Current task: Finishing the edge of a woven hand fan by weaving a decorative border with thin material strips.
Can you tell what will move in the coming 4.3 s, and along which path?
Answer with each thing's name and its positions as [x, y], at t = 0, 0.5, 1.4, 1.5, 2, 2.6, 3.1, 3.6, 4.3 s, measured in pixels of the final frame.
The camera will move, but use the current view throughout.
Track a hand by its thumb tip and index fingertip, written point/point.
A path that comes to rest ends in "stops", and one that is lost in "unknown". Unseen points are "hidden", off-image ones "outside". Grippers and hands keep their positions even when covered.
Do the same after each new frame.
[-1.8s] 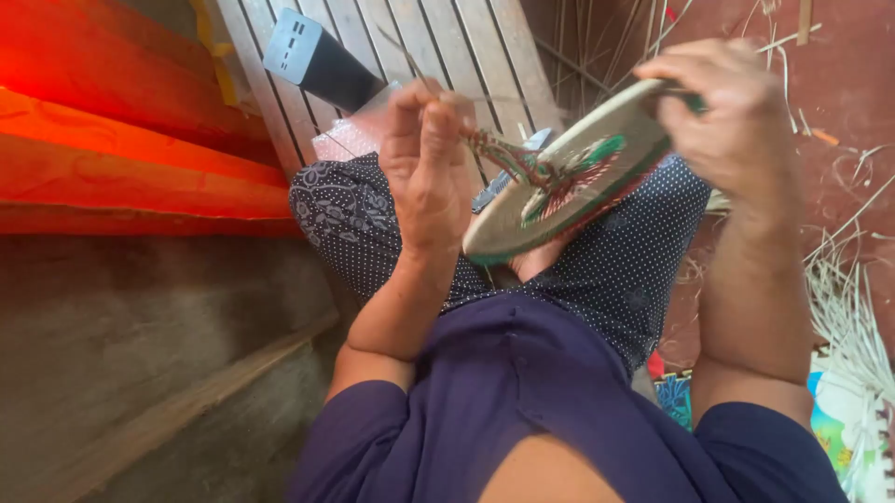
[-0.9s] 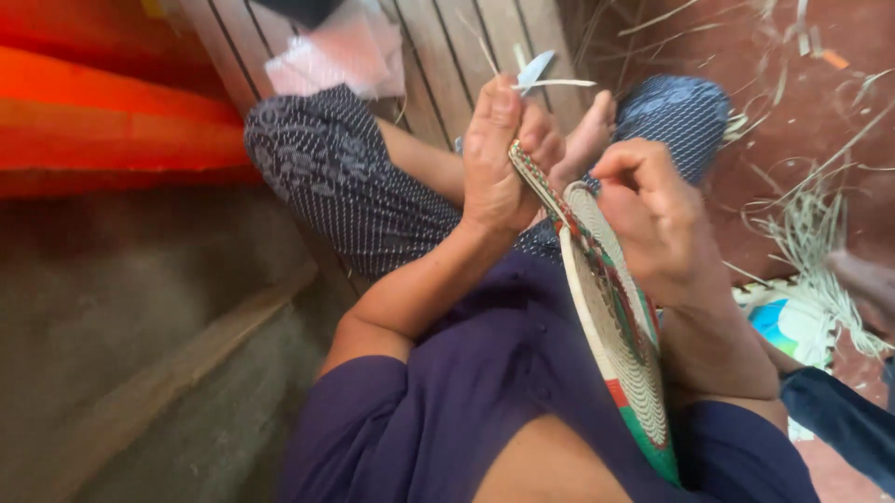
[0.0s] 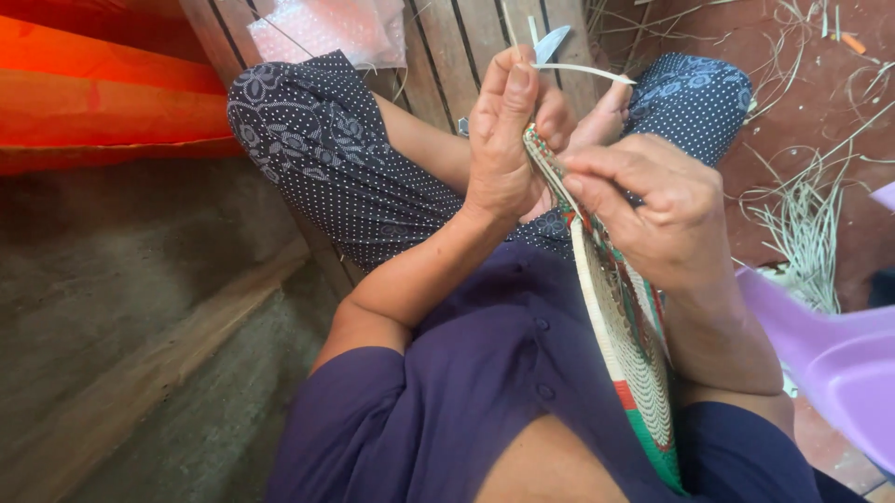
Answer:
round woven hand fan: [620, 314] [630, 316] [639, 321] [640, 322] [639, 327] stops
thin pale weaving strip: [576, 67] [588, 62] [624, 55] [627, 54] [626, 59] [631, 63] [638, 60] [569, 79] [567, 106]
left hand: [524, 70]/[532, 70] [533, 70]/[539, 70] [563, 53]/[569, 58] [567, 54]/[570, 61] [564, 59]/[573, 69] [565, 64]/[574, 74] [576, 59]/[584, 62] [554, 38]/[560, 32] [562, 111]/[534, 105]
right hand: [568, 171]/[567, 159] [571, 175]/[569, 149] [599, 171]/[588, 140] [598, 166]/[590, 141] [593, 167]/[598, 149] [593, 162]/[605, 177] [591, 153]/[606, 156] [588, 160]/[601, 152] [587, 165]/[595, 153]

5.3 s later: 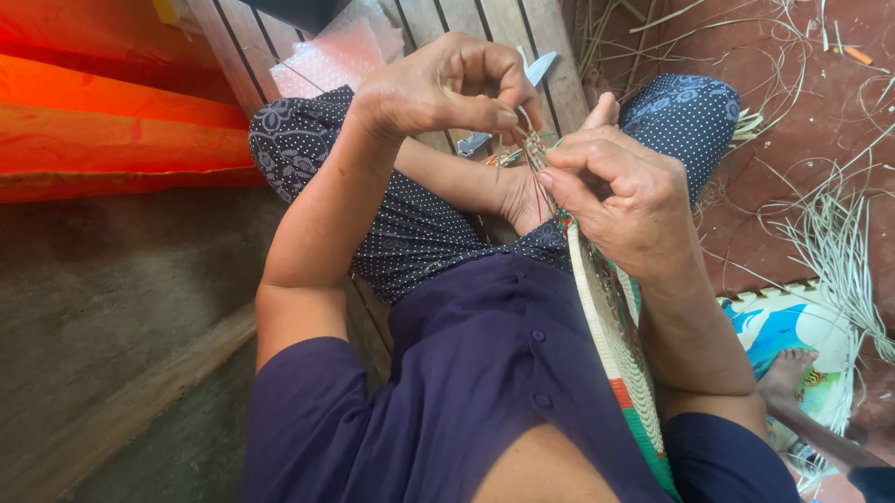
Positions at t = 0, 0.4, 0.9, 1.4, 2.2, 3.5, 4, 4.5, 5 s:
round woven hand fan: [610, 319] [610, 319] [607, 319] [606, 321] [609, 320] [619, 324] [631, 327] stops
thin pale weaving strip: [526, 119] [524, 119] [521, 121] [521, 123] [509, 116] [524, 118] [526, 131] [536, 121] [541, 140]
thin brown awl: hidden hidden hidden hidden [575, 168] [602, 180] [615, 178] [625, 172] [633, 172]
left hand: [520, 124]/[499, 114] [517, 123]/[495, 114] [516, 135]/[492, 121] [516, 134]/[495, 128] [515, 134]/[511, 127] [529, 119]/[544, 104] [525, 127]/[542, 117] [561, 103]/[551, 90] [537, 93]/[562, 99]
right hand: [541, 169]/[552, 164] [544, 166]/[550, 160] [537, 169]/[548, 164] [536, 171]/[547, 166] [536, 181]/[546, 157] [580, 177]/[585, 187] [590, 180]/[594, 189] [588, 171]/[597, 182] [600, 173]/[612, 188]

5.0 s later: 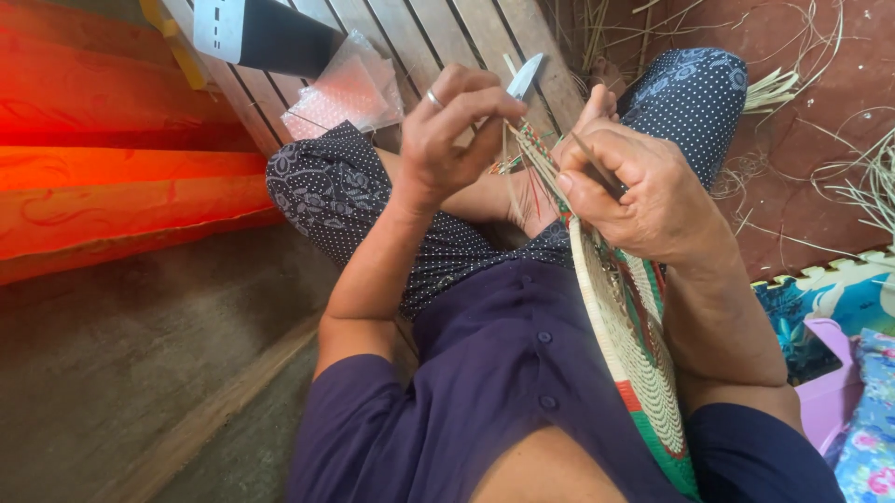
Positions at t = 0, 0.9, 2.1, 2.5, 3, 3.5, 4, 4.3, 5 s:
round woven hand fan: [624, 319] [624, 318] [619, 316] [621, 308] [623, 305] [636, 293] stops
thin pale weaving strip: [505, 147] [506, 127] [510, 103] [522, 94] [528, 81] [595, 88] [591, 83] [604, 96] [608, 122]
left hand: [494, 103]/[516, 104] [508, 114]/[509, 111] [515, 117]/[517, 119] [520, 113]/[528, 105] [530, 106]/[528, 110] [556, 85]/[573, 78] [548, 72]/[574, 60] [555, 69]/[567, 61] [553, 88]/[570, 29]
right hand: [562, 171]/[579, 183] [561, 165]/[573, 179] [558, 169]/[566, 182] [550, 108]/[535, 97] [543, 101]/[553, 109] [597, 138]/[622, 160] [595, 129]/[620, 148] [600, 140]/[621, 168] [595, 156]/[624, 181]

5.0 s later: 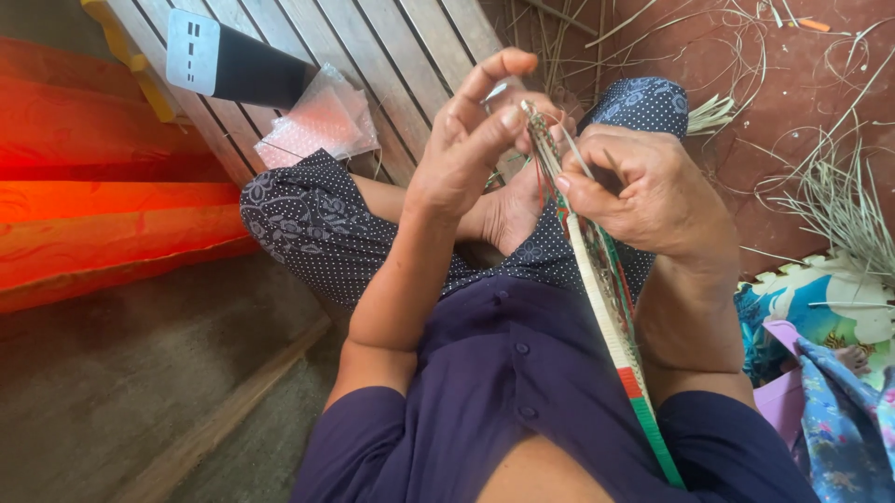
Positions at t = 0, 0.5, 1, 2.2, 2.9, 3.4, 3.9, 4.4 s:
round woven hand fan: [607, 302] [598, 309] [595, 306] [582, 299] [581, 310] stops
thin pale weaving strip: [571, 144] [529, 147] [530, 137] [526, 132] stops
left hand: [520, 115]/[531, 64] [509, 136]/[518, 118] [510, 151]/[523, 117] [490, 152]/[485, 148] [481, 145]/[491, 138] [478, 147]/[484, 141] [485, 153]/[483, 146] [487, 151]/[482, 148]
right hand: [561, 174]/[588, 196] [516, 178]/[557, 201] [527, 178]/[553, 200] [600, 172]/[576, 158] [550, 174]/[515, 145] [539, 178]/[508, 145] [533, 184]/[515, 165] [521, 183]/[523, 169]

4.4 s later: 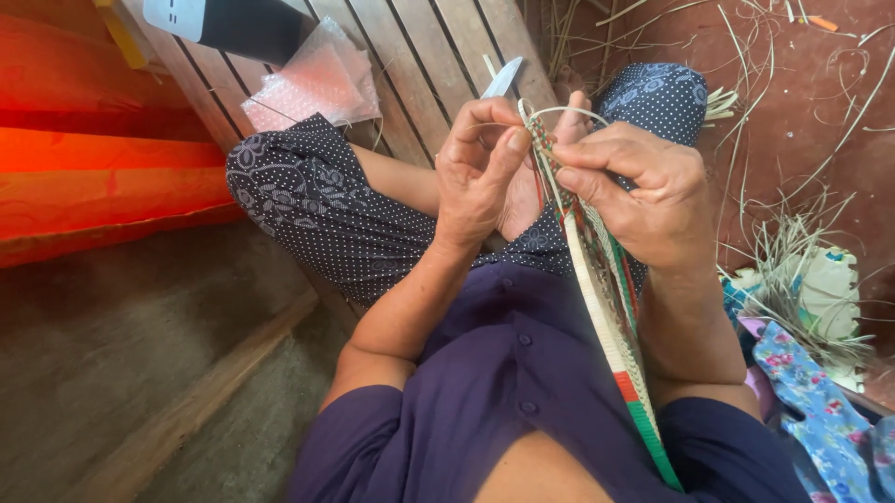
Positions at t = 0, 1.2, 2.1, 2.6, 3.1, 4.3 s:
round woven hand fan: [606, 307] [624, 314] stops
thin pale weaving strip: [571, 109] [581, 103] [580, 97] [582, 97] [585, 93] [583, 100]
left hand: [523, 131]/[515, 126] [543, 159]/[558, 146] [557, 145]/[570, 121] [554, 155]/[569, 140] [534, 117]/[544, 118] [539, 127]/[548, 126]
right hand: [555, 169]/[558, 154] [559, 180]/[557, 167] [568, 167]/[563, 164] [563, 170]/[557, 162] [553, 166]/[578, 154] [545, 172]/[566, 153]

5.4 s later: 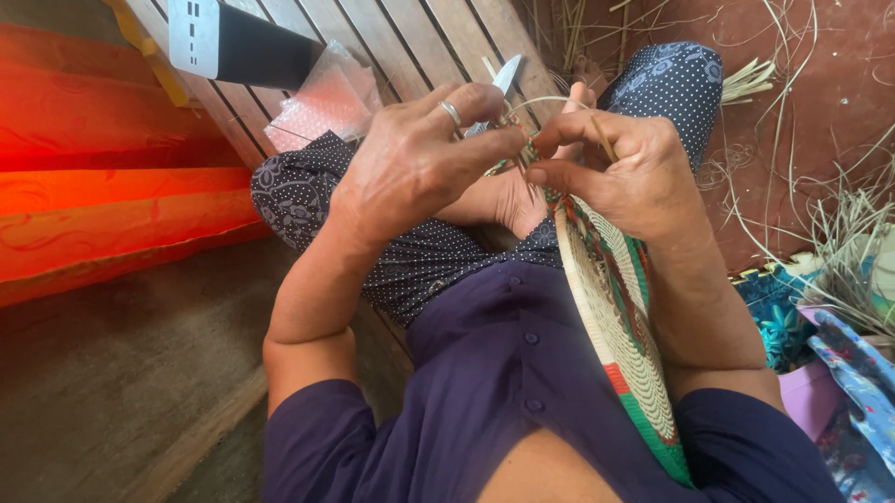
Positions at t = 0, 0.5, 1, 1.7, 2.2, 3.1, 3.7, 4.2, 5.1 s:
round woven hand fan: [611, 307] [613, 311] [614, 318] [595, 331] [570, 330] [556, 309] [555, 312] [558, 313] [570, 316]
thin pale weaving strip: [538, 99] [527, 132] [504, 126] [462, 158] [464, 172] [437, 160] [442, 154] [436, 149] [446, 151]
thin brown awl: [603, 140] [591, 105] [579, 206] [536, 228] [508, 242] hidden hidden hidden hidden
left hand: [491, 125]/[515, 138] [516, 127]/[516, 127] [514, 155]/[497, 78] [476, 162]/[475, 144] [446, 182]/[457, 172] [437, 170]/[457, 159] [442, 166]/[460, 157] [438, 172]/[458, 159] [453, 170]/[467, 160]
right hand: [530, 175]/[541, 152] [544, 144]/[547, 150] [577, 178]/[567, 192] [526, 218]/[532, 221] [503, 230]/[503, 229] [507, 174]/[512, 186] [480, 182]/[452, 163] [497, 184]/[456, 165] [486, 192]/[468, 173]

